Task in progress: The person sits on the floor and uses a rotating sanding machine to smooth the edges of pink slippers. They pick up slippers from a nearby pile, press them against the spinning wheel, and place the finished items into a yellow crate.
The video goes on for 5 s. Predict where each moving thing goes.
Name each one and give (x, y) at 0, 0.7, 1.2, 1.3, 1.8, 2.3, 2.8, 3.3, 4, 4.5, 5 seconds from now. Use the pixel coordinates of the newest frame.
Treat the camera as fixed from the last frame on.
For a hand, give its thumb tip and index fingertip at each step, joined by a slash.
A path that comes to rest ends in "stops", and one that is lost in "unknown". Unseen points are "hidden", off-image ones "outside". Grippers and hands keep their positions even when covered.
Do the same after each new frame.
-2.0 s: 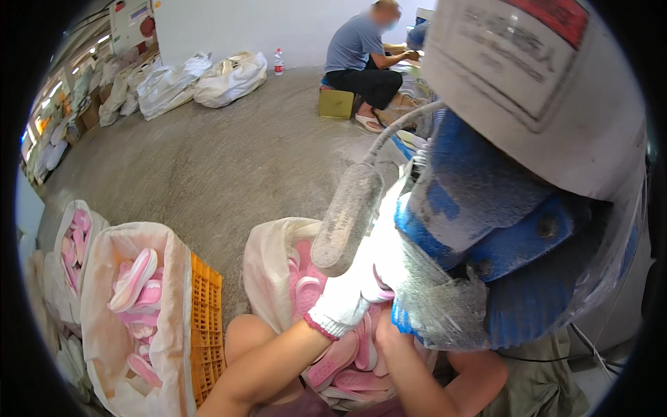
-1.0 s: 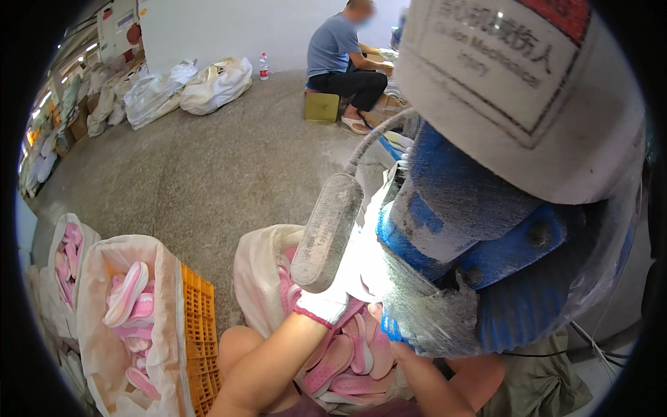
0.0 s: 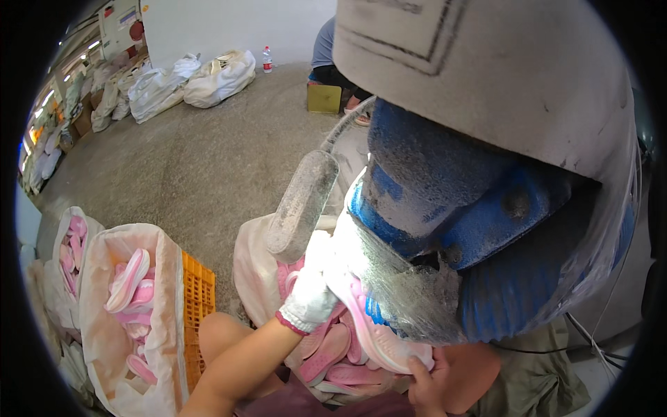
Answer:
pink and white slipper sole: (370, 321) (341, 282) (116, 235) (122, 289) hidden hidden hidden hidden hidden hidden hidden
pink and white slipper sole: (355, 344) (355, 344) (355, 344) (333, 328) (264, 326) (333, 280) (329, 295) (334, 284) (365, 262) (308, 311) (348, 259)
left hand: (317, 241)/(344, 235) (296, 228)/(326, 224) (243, 238)/(251, 225) (294, 249)/(299, 242) (321, 267)/(331, 265) (358, 258)/(355, 233) (352, 256)/(361, 240) (339, 240)/(365, 233) (329, 240)/(358, 231) (334, 246)/(359, 247) (336, 253)/(343, 245)
right hand: (413, 359)/(420, 342) (369, 328)/(379, 310) (356, 340)/(369, 326) (360, 344)/(369, 334) (394, 340)/(394, 328) (445, 322)/(452, 307) (446, 336)/(454, 323) (440, 346)/(449, 330) (455, 327)/(468, 306) (404, 347)/(407, 321) (384, 287)/(388, 266)

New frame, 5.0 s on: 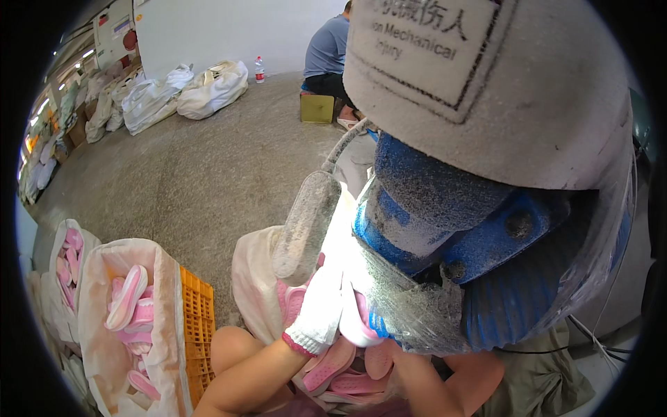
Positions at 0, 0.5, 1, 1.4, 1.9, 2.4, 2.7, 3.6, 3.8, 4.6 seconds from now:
pink and white slipper sole: (356, 292) (368, 309) (358, 313) (337, 266) (341, 316) (269, 251) (132, 321) (126, 324) stops
pink and white slipper sole: (329, 366) (329, 366) (329, 366) (329, 366) (329, 366) (329, 366) (326, 365) (345, 302) (354, 306) (373, 327)
left hand: (334, 267)/(340, 259) (349, 262)/(361, 248) (342, 268)/(351, 252) (318, 239)/(329, 223) (300, 281)/(330, 272) (260, 255)/(261, 249) (237, 251)/(245, 238) (309, 262)/(331, 252) (352, 274)/(350, 250) (321, 258)/(349, 253)
right hand: (383, 299)/(386, 277) (407, 338)/(388, 321) (387, 348)/(396, 329) (362, 303)/(369, 278) (365, 378)/(384, 349) (401, 329)/(412, 317) (339, 352)/(361, 346) (428, 339)/(438, 321) (439, 333)/(448, 316) (428, 358)/(435, 340)

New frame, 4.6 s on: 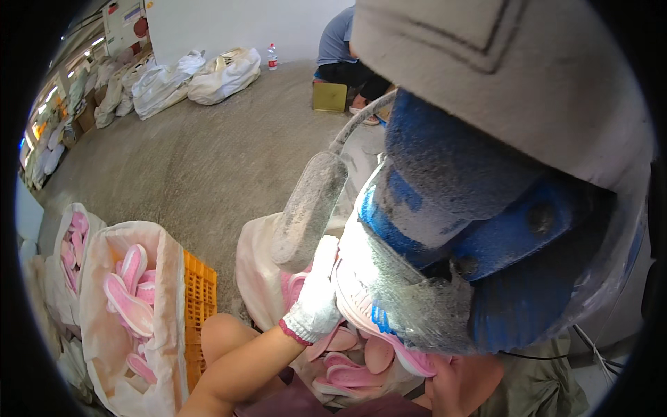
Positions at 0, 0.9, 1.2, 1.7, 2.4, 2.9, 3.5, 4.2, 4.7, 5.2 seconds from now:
pink and white slipper sole: (377, 321) (371, 306) (394, 339) (360, 301) (378, 303) (367, 303) (343, 271) (372, 325) (360, 286) (146, 229)
pink and white slipper sole: (379, 353) (379, 353) (379, 353) (379, 353) (379, 353) (379, 353) (379, 353) (379, 353) (379, 353) (389, 327)
left hand: (328, 246)/(357, 242) (338, 246)/(364, 235) (343, 245)/(370, 237) (343, 266)/(348, 256) (360, 255)/(370, 242) (351, 261)/(360, 244) (312, 253)/(322, 236) (319, 247)/(346, 238) (316, 226)/(334, 214) (245, 245)/(245, 228)
right hand: (431, 356)/(439, 337) (455, 334)/(464, 314) (442, 345)/(446, 323) (386, 321)/(395, 297) (412, 339)/(393, 322) (395, 341)/(396, 324) (351, 326)/(365, 298) (411, 372)/(428, 344) (390, 335)/(405, 317) (373, 333)/(398, 320)

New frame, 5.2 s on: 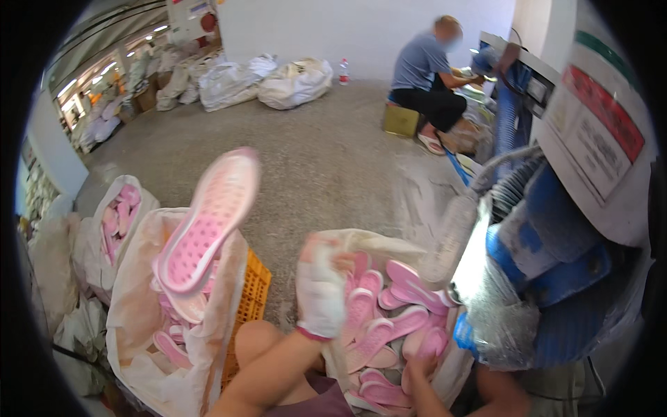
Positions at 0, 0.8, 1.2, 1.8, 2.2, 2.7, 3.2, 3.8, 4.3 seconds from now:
pink and white slipper sole: (208, 221) (183, 293) stops
pink and white slipper sole: (429, 349) (415, 341) (405, 334) (438, 312) (445, 328) (449, 326) (450, 331) (457, 355) (438, 311)
left hand: (326, 255)/(325, 239) (405, 320)/(411, 321) (379, 286)/(390, 288) (435, 276)/(439, 256) (427, 280)/(438, 269) (422, 267)/(438, 262) (408, 269)/(430, 264) (418, 267)/(439, 264) (404, 275)/(415, 268)
right hand: (409, 354)/(435, 345) (402, 354)/(423, 334) (424, 371)/(432, 355) (479, 353)/(490, 337) (484, 366)/(496, 352) (482, 375)/(492, 359) (490, 364)/(499, 348) (471, 370)/(473, 351) (443, 329)/(451, 314)

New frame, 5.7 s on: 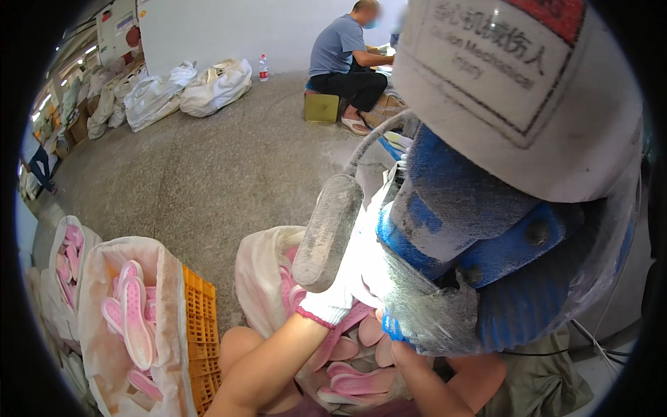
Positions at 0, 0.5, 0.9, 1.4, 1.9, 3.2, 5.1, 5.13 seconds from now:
pink and white slipper sole: (362, 276) (348, 305) (369, 336) (139, 327) stops
pink and white slipper sole: hidden hidden (320, 350) (321, 340) (366, 330) (379, 330) (373, 326) (371, 324)
left hand: (344, 233)/(352, 216) (325, 293)/(341, 280) (333, 293)/(337, 291) (245, 246)/(251, 237) (324, 278)/(327, 271) (332, 261)/(357, 257) (336, 267)/(354, 267) (335, 267)/(353, 264)
right hand: (384, 317)/(392, 301) (360, 369)/(380, 338) (426, 353)/(427, 339) (328, 331)/(336, 314) (416, 343)/(417, 336) (438, 357)/(448, 338) (394, 343)/(391, 330) (392, 339)/(389, 327)

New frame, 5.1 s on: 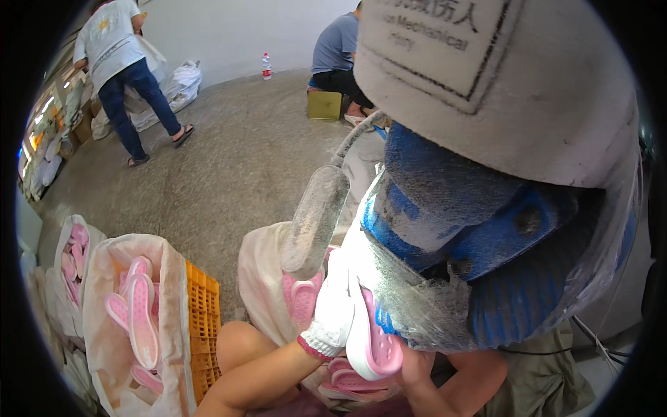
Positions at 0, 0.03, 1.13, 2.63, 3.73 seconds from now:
pink and white slipper sole: (369, 318) (367, 316) (376, 339) (362, 305) (128, 305)
left hand: (336, 260)/(355, 260) (335, 260)/(353, 258) (356, 279)/(363, 261) (328, 254)/(333, 232) (270, 243)/(290, 242)
right hand: (395, 338)/(393, 325) (393, 334)/(390, 322) (381, 390)/(394, 366) (397, 371)/(411, 340) (378, 355)/(384, 350)

